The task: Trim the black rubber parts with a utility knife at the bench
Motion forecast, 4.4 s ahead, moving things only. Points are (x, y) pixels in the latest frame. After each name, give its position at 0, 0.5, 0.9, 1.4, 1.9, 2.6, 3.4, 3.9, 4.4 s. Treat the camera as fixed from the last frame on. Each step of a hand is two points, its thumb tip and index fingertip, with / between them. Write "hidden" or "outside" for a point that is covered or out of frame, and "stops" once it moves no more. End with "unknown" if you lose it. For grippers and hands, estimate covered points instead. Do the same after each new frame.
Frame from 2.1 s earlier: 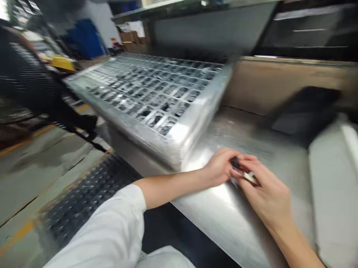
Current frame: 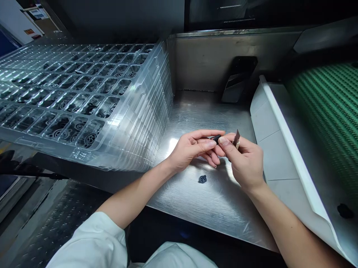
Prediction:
metal utility knife: (235, 144) (225, 146) (223, 147) (223, 146) (224, 146) (245, 138) (244, 144) (236, 144) (241, 145)
small black rubber part: (216, 138) (216, 136) (216, 136) (216, 136) (216, 136) (216, 137) (222, 145) (219, 145) (216, 145)
left hand: (219, 143)/(225, 134) (220, 140)/(217, 132) (219, 141)/(217, 132) (220, 141)/(216, 132) (220, 141)/(216, 133) (218, 141)/(217, 132) (227, 154)/(226, 141) (222, 154)/(220, 136) (223, 152)/(220, 144)
right hand: (219, 138)/(219, 152) (223, 142)/(219, 152) (222, 143)/(219, 153) (221, 142)/(219, 152) (222, 143)/(221, 153) (250, 132)/(228, 141) (242, 131)/(227, 140) (225, 137)/(219, 141) (220, 137)/(224, 134)

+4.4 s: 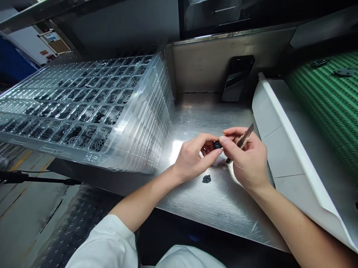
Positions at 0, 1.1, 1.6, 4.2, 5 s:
metal utility knife: (241, 143) (247, 136) (251, 141) hidden hidden
small black rubber part: (217, 144) (226, 153) (216, 160) hidden hidden
left hand: (224, 150)/(221, 143) (231, 162)/(229, 152) (219, 163)/(216, 159) (56, 61)/(61, 54) unknown
right hand: (220, 136)/(224, 133) (239, 127)/(228, 133) (246, 126)/(234, 134) unknown

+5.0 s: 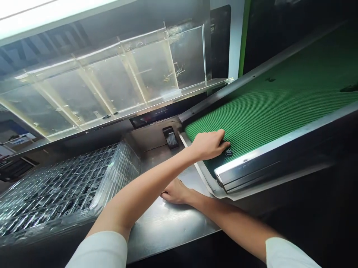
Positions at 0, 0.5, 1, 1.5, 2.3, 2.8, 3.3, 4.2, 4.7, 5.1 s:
small black rubber part: (228, 152) hidden hidden hidden (158, 177) (159, 177) (164, 173) (160, 177) stops
left hand: (227, 142)/(220, 142) (229, 149)/(226, 152) (231, 155)/(228, 154) (208, 143)/(204, 140) (156, 175)/(158, 175) (156, 177)/(158, 176) (155, 179)/(158, 176) (157, 178)/(161, 173) stops
right hand: (162, 192)/(162, 195) (160, 197)/(158, 199) (160, 198)/(159, 200) (162, 194)/(161, 196) (160, 173)/(160, 173) (158, 179)/(159, 175) (161, 173)/(164, 172) (158, 176)/(163, 179) stops

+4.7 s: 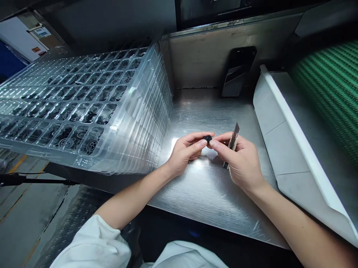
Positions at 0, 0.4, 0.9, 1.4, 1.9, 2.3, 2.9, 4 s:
metal utility knife: (232, 145) (232, 144) (231, 141) (216, 143) (215, 146) (215, 145) (218, 146) (225, 147)
left hand: (209, 141)/(214, 136) (210, 141)/(213, 134) (210, 143)/(212, 138) (205, 138)/(206, 132) (207, 141)/(207, 135) (206, 140)/(207, 134) (207, 141)/(208, 135) (210, 146)/(212, 141)
right hand: (211, 140)/(213, 143) (212, 140)/(213, 144) (209, 140)/(212, 143) (216, 141)/(211, 148) (213, 144)/(210, 151) (213, 143)/(210, 151) (213, 143)/(213, 152) (213, 142)/(214, 151)

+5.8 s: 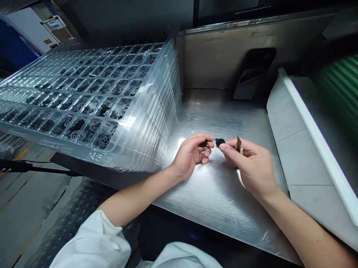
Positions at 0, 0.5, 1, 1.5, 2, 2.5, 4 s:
metal utility knife: (240, 151) (240, 150) (237, 150) (226, 147) (224, 149) (225, 148) (238, 150)
small black rubber part: (220, 141) (220, 143) (216, 141) (213, 139) (213, 138) (214, 140) (218, 145)
left hand: (206, 138)/(213, 139) (219, 145)/(225, 140) (217, 140)/(221, 142) (214, 138)/(217, 135) (215, 139)/(216, 135) (215, 140)/(217, 137) (221, 146)/(222, 142)
right hand: (221, 145)/(222, 152) (224, 144)/(227, 159) (223, 145)/(221, 153) (225, 145)/(223, 153) (222, 146)/(223, 153) (223, 145)/(224, 154) (221, 146)/(222, 150)

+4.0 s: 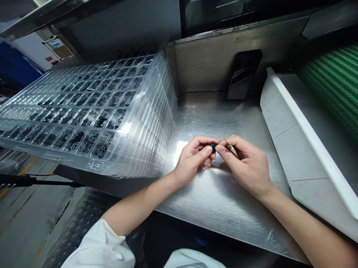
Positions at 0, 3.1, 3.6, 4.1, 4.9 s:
metal utility knife: (232, 150) hidden hidden hidden (207, 163)
left hand: (215, 147)/(216, 143) (59, 51)/(72, 53) (100, 67)/(97, 65) (93, 68)/(91, 66) (69, 60)/(83, 62)

